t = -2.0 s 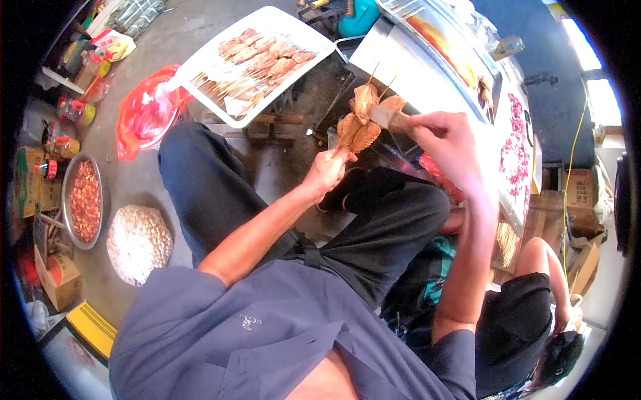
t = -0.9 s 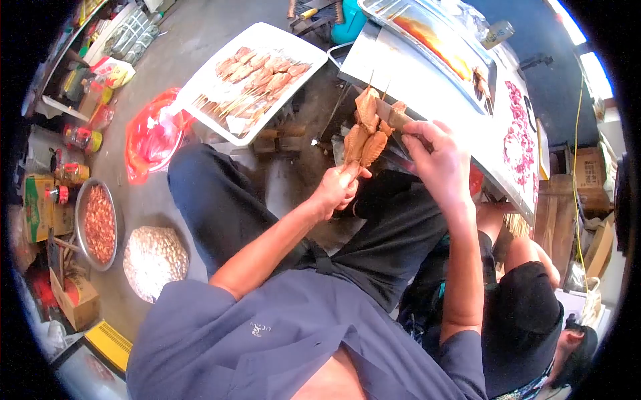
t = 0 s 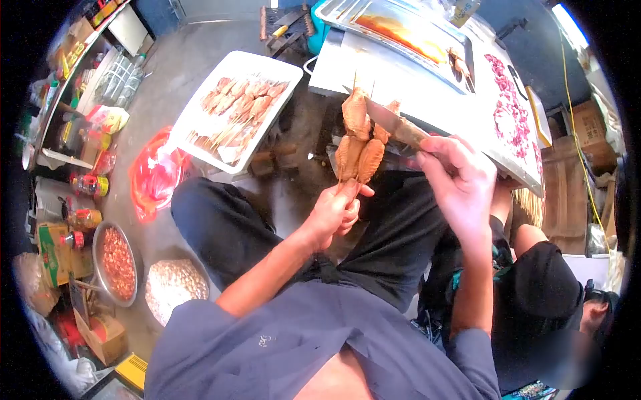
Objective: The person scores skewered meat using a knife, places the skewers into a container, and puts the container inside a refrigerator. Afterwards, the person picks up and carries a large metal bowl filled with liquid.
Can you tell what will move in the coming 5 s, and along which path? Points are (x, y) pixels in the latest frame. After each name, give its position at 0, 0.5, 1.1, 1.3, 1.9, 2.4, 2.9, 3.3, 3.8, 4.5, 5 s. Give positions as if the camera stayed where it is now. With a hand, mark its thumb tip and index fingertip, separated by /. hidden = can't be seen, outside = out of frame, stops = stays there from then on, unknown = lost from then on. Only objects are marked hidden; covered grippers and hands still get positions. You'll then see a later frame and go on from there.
wooden-handled knife: (401, 127) (419, 123) (405, 147) (400, 148) (392, 133) (372, 103) (377, 114) (374, 122) (364, 121) (356, 128) (358, 134)
bunch of chicken wing skewers: (363, 138) (359, 107) (358, 111) (358, 111) (363, 112) (365, 115) (361, 114) (359, 110) (357, 111) (361, 112) (364, 111)
left hand: (354, 180)/(368, 195) (352, 143)/(365, 158) (347, 143)/(362, 160) (348, 144)/(363, 161) (347, 143)/(347, 162) (347, 143)/(347, 159) (347, 143)/(345, 162) (344, 142)/(343, 160) (348, 145)/(346, 162) (346, 141)/(345, 156) (350, 148)/(346, 161)
right hand: (425, 157)/(428, 148) (451, 147)/(450, 140) (439, 165)/(439, 158) (436, 167)/(438, 161) (424, 136)/(420, 129) (387, 79)/(392, 82) (391, 102)/(393, 97) (384, 119)/(390, 110) (372, 115)/(375, 113) (372, 129)/(371, 124) (374, 141)/(375, 133)

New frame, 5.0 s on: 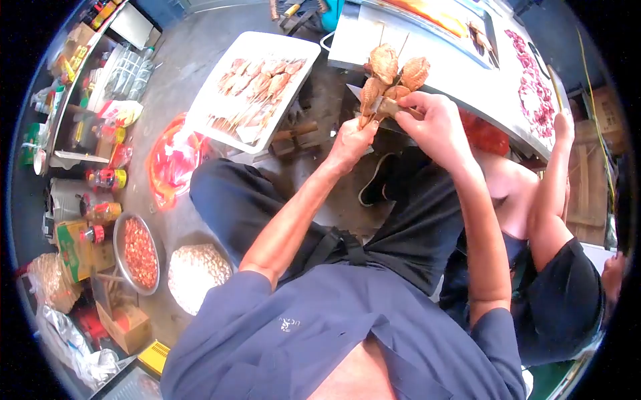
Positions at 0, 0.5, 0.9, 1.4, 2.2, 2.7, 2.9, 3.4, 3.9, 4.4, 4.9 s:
wooden-handled knife: (385, 106) (391, 115) (416, 130) (410, 113) (445, 158) (364, 162) (363, 164) (364, 167) (369, 168) (371, 170) (377, 161)
bunch of chicken wing skewers: (389, 83) (386, 78) (386, 78) (390, 82) (322, 70) (244, 70) (239, 75) hidden hidden hidden hidden
double-stick chicken wing skewer: (480, 38) (480, 38) (480, 38) (480, 38) (480, 38) (480, 38) (480, 38) (480, 38) (480, 38) (478, 23) (386, 75)
left hand: (375, 122)/(372, 135) (376, 118)/(372, 133) (373, 117)/(372, 130) (375, 121)/(386, 127) (319, 120)/(328, 130) (236, 83)/(236, 93) (236, 89)/(235, 100) (260, 62)/(256, 61) (508, 72)/(496, 75) (500, 54)/(504, 60) (382, 153)/(394, 159)
right hand: (402, 113)/(403, 105) (414, 128)/(414, 118) (445, 149)/(441, 138) (435, 125)/(435, 116) (491, 180)/(481, 163) (399, 169)/(392, 161) (394, 169)/(390, 163) (387, 176)/(383, 171) (386, 178)/(382, 171) (386, 179)/(384, 172) (395, 176)/(393, 169)

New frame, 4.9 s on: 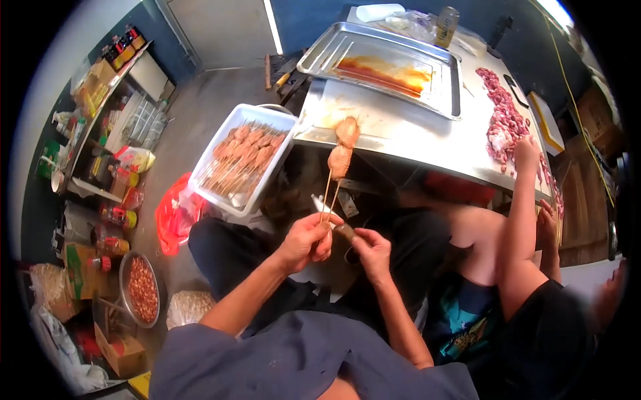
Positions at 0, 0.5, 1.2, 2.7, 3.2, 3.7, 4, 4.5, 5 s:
wooden-handled knife: (340, 225) (375, 213) (379, 197) (357, 168) (356, 162) (352, 174) (345, 166) (345, 171) (342, 174)
double-stick chicken wing skewer: (344, 147) (342, 154) (349, 176) (352, 177) (357, 178) (362, 178) (359, 173) (354, 171) (352, 172)
left hand: (327, 221)/(341, 225) (326, 196)/(337, 205) (331, 212)/(338, 221) (334, 209)/(338, 210) (339, 208)/(346, 211) (342, 209)/(350, 210) (338, 205)/(345, 205) stops
right hand: (355, 238)/(355, 232) (389, 239)/(394, 228) (404, 225)/(409, 210) (379, 157)/(380, 152) (357, 160)/(360, 155) (365, 171)/(368, 169) (356, 164)/(361, 164) (360, 176)/(363, 167) (358, 180)/(359, 173)

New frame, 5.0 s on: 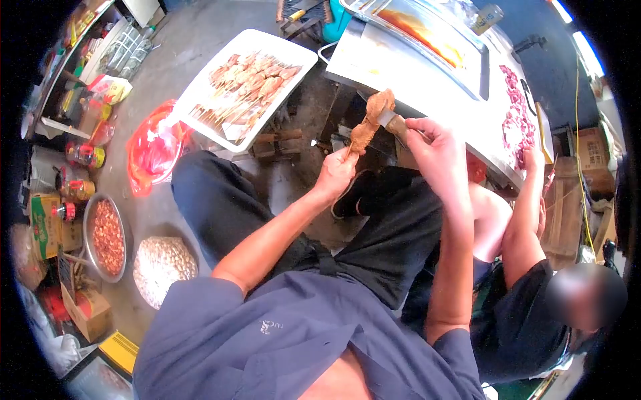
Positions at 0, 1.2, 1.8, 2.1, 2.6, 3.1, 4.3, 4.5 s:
wooden-handled knife: (392, 122) (417, 164) (412, 137) (393, 140) (393, 152) (381, 147) (409, 178) (385, 166)
double-stick chicken wing skewer: (371, 122) (374, 121) (378, 124) (379, 126) (378, 126) (380, 129) (297, 82) (236, 51)
left hand: (359, 152)/(365, 153) (361, 152)/(366, 154) (358, 150)/(360, 156) (364, 153)/(366, 156) (359, 151)/(364, 157) (361, 153)/(363, 161) (280, 124)/(279, 130) (221, 83)/(222, 85)
right hand: (411, 133)/(409, 125) (450, 178)/(444, 168) (436, 128)/(436, 124) (411, 136)/(408, 136) (412, 161)/(409, 155) (398, 166)/(398, 158) (445, 201)/(438, 190) (422, 188)/(415, 178)

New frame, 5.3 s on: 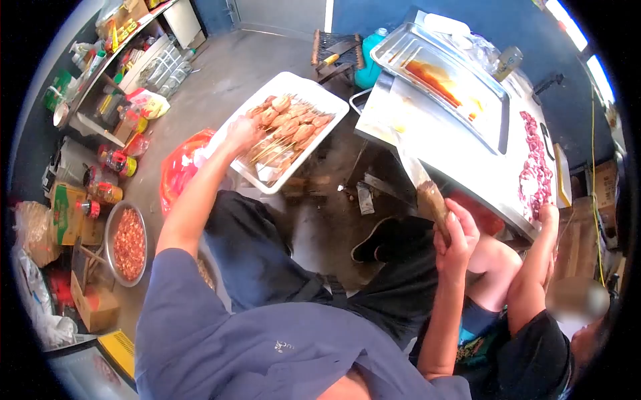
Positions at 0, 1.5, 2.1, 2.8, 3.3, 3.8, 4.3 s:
wooden-handled knife: (425, 186) (465, 143) stops
left hand: (263, 130)/(259, 123) (333, 199)/(334, 193) (278, 146)/(280, 142) (270, 135)/(249, 118) (277, 152)/(256, 127) (248, 108)/(238, 100) (256, 98)/(250, 107)
right hand: (450, 215)/(447, 203) (486, 160)/(491, 164) (377, 203)/(375, 197) (325, 234)/(325, 231) (323, 226)/(322, 222) (317, 203)/(317, 201) (300, 151)/(301, 157)

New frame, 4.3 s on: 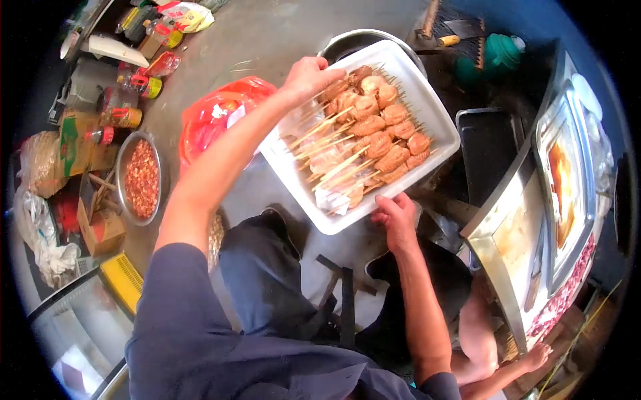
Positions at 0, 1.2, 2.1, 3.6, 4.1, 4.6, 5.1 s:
white plastic container: (359, 135) (66, 328) (108, 392) (134, 396) stops

